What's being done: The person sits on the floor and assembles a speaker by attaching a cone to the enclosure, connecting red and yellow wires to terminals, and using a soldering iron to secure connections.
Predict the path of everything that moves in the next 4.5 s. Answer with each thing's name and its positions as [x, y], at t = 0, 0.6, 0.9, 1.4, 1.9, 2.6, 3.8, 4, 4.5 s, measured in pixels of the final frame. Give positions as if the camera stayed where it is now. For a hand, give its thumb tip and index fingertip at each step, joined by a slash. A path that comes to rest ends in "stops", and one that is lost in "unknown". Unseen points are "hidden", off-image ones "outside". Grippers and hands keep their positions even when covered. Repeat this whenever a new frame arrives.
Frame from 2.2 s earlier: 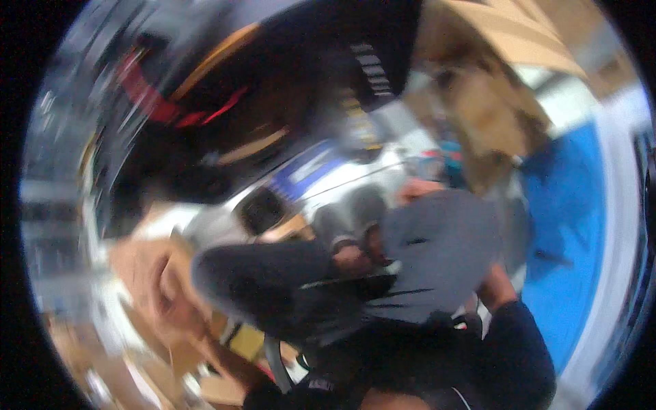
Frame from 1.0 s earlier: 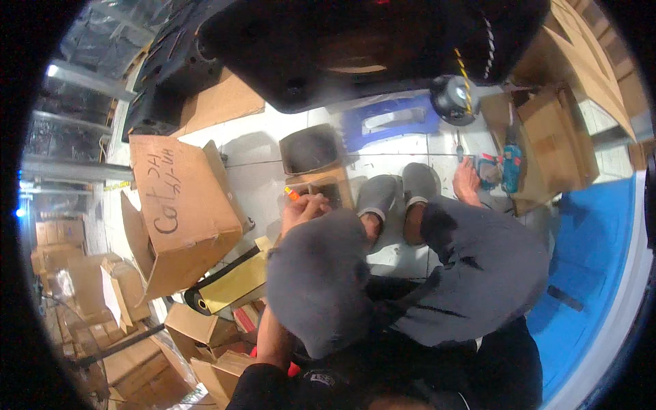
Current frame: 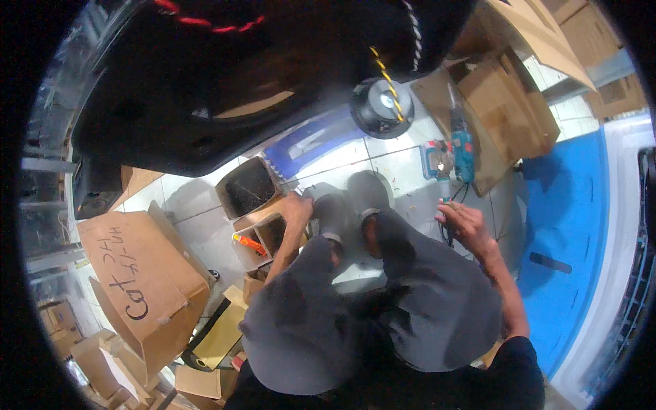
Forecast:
teal-handled soldering iron: [446, 191] [526, 219] [608, 261] [522, 220] [459, 181] [422, 179] [416, 180] [415, 180] [410, 178]
looped silver solder wire: hidden hidden [259, 199] [300, 190] [349, 173] [331, 174] [337, 176] stops
left hand: [308, 196]/[297, 201] [292, 225]/[287, 223] [270, 219]/[269, 216] [279, 200]/[287, 193] [335, 185]/[334, 185] [321, 190]/[318, 191] [326, 193]/[321, 192] [327, 192]/[322, 191] [327, 188]/[321, 189]
right hand: [439, 220]/[438, 205] [512, 244]/[522, 233] [588, 299]/[594, 278] [520, 247]/[525, 230] [467, 220]/[469, 198] [421, 223]/[431, 203] [413, 222]/[425, 204] [410, 223]/[422, 205] [406, 220]/[415, 207]

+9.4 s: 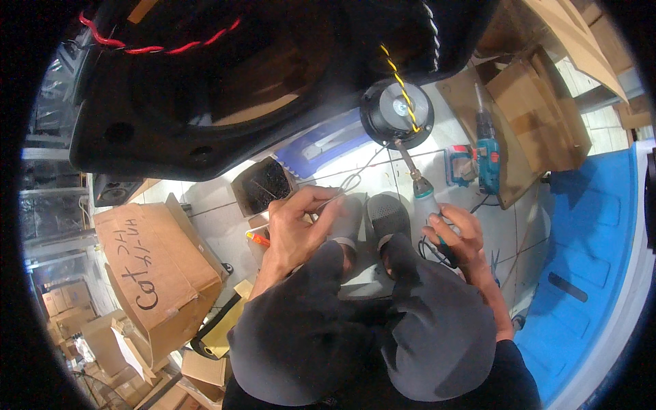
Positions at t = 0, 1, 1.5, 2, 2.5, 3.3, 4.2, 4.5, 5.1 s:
teal-handled soldering iron: [423, 191] [428, 190] [434, 196] [453, 193] [449, 186] stops
looped silver solder wire: [351, 182] [351, 182] [350, 183] [374, 178] [386, 169] [387, 168] [390, 167] stops
left hand: [336, 198]/[332, 196] [337, 199]/[333, 197] [334, 199]/[330, 197] [359, 194]/[354, 189] [374, 187]/[370, 181] [378, 187]/[372, 179] [378, 188]/[370, 181] [381, 190]/[373, 180] [385, 187]/[376, 177]
right hand: [421, 230]/[429, 222] [428, 225]/[430, 217] [434, 230]/[435, 226] [442, 232]/[455, 223] [441, 225]/[455, 214] [437, 223]/[450, 213] [443, 219]/[443, 214] [451, 222]/[442, 215] [455, 226]/[443, 215]

